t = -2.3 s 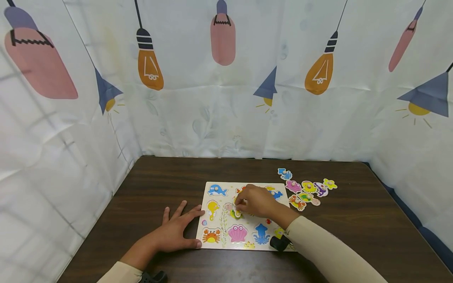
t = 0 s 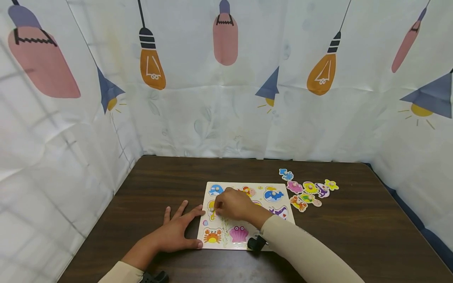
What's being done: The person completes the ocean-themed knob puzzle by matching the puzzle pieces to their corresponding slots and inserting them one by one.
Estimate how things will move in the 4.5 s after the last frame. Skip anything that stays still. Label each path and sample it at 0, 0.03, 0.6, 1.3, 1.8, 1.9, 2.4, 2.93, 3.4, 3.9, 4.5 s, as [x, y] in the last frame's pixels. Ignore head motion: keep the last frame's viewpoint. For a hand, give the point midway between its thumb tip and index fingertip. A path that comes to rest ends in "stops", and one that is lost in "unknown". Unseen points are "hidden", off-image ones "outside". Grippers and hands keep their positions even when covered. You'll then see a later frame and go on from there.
green turtle puzzle piece: [310, 200] [310, 200] [310, 200] [310, 200] hidden hidden hidden [317, 204] [316, 211] [313, 212] [299, 204]
right hand: [208, 214] [209, 214] [231, 212] [260, 207] [284, 201] [288, 201] [302, 204] [314, 208] [314, 215] [311, 216] [297, 208]

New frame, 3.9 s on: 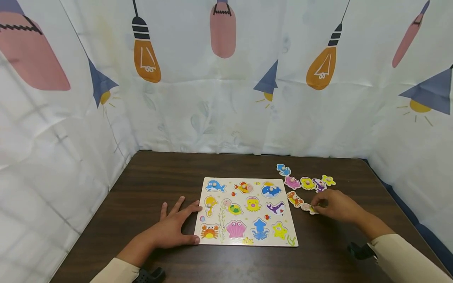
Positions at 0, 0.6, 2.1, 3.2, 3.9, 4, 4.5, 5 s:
green turtle puzzle piece: [311, 208] [296, 200] [251, 206] [235, 209] stops
right hand: [309, 212] [295, 204] [247, 208] [229, 211] [223, 212] [223, 213] [236, 212] [256, 206]

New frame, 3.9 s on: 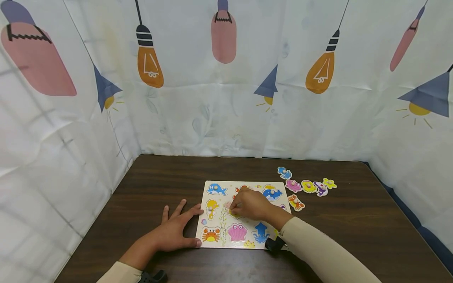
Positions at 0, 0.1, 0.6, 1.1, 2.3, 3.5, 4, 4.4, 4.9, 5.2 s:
round yellow sea creature puzzle piece: [309, 186] [309, 186] [309, 186] [309, 186] [308, 185] [307, 187] [298, 191] [289, 195] [279, 199] [274, 202]
right hand: [224, 215] [224, 215] [237, 214] [257, 209] [296, 189] [302, 189] [292, 193] [284, 198] [273, 203] [267, 204]

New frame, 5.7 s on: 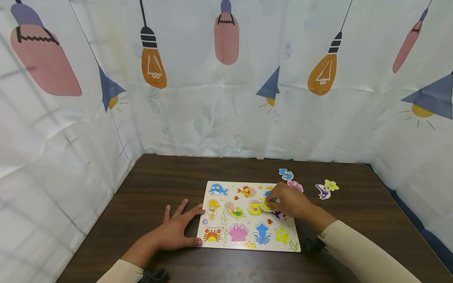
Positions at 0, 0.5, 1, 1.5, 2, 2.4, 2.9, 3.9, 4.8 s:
round yellow sea creature puzzle piece: [268, 204] [260, 207] [255, 208] stops
purple dolphin puzzle piece: [323, 192] [323, 192] [323, 192] [323, 192] [323, 192] [323, 192] [323, 192] [323, 192] [309, 197]
right hand: [261, 208] [253, 210] [247, 211] [248, 212] [265, 208] [281, 203] [300, 198] [321, 196] [308, 202]

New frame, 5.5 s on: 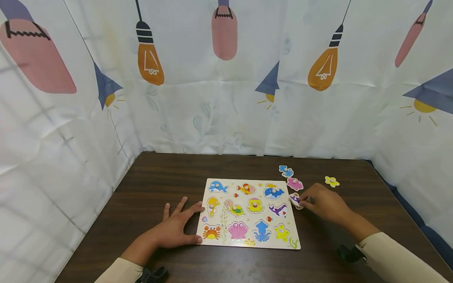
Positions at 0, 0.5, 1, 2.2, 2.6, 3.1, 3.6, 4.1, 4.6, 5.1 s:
purple dolphin puzzle piece: [296, 200] [288, 204] [281, 207] stops
right hand: [295, 206] [288, 209] [281, 212] [272, 217] [277, 215] [286, 204] [297, 195] [305, 190] [313, 188] [293, 200]

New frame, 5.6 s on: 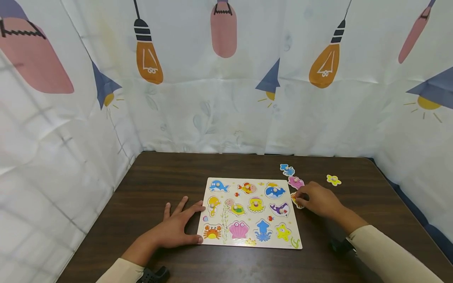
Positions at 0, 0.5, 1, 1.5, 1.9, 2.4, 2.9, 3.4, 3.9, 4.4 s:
orange crab puzzle piece: [298, 200] [297, 195] [284, 199] [269, 207] [257, 211] [245, 216] [235, 222] [225, 227] [218, 231] [212, 231]
right hand: [291, 204] [294, 199] [280, 205] [265, 214] [252, 218] [239, 223] [228, 228] [219, 233] [212, 236] [205, 236]

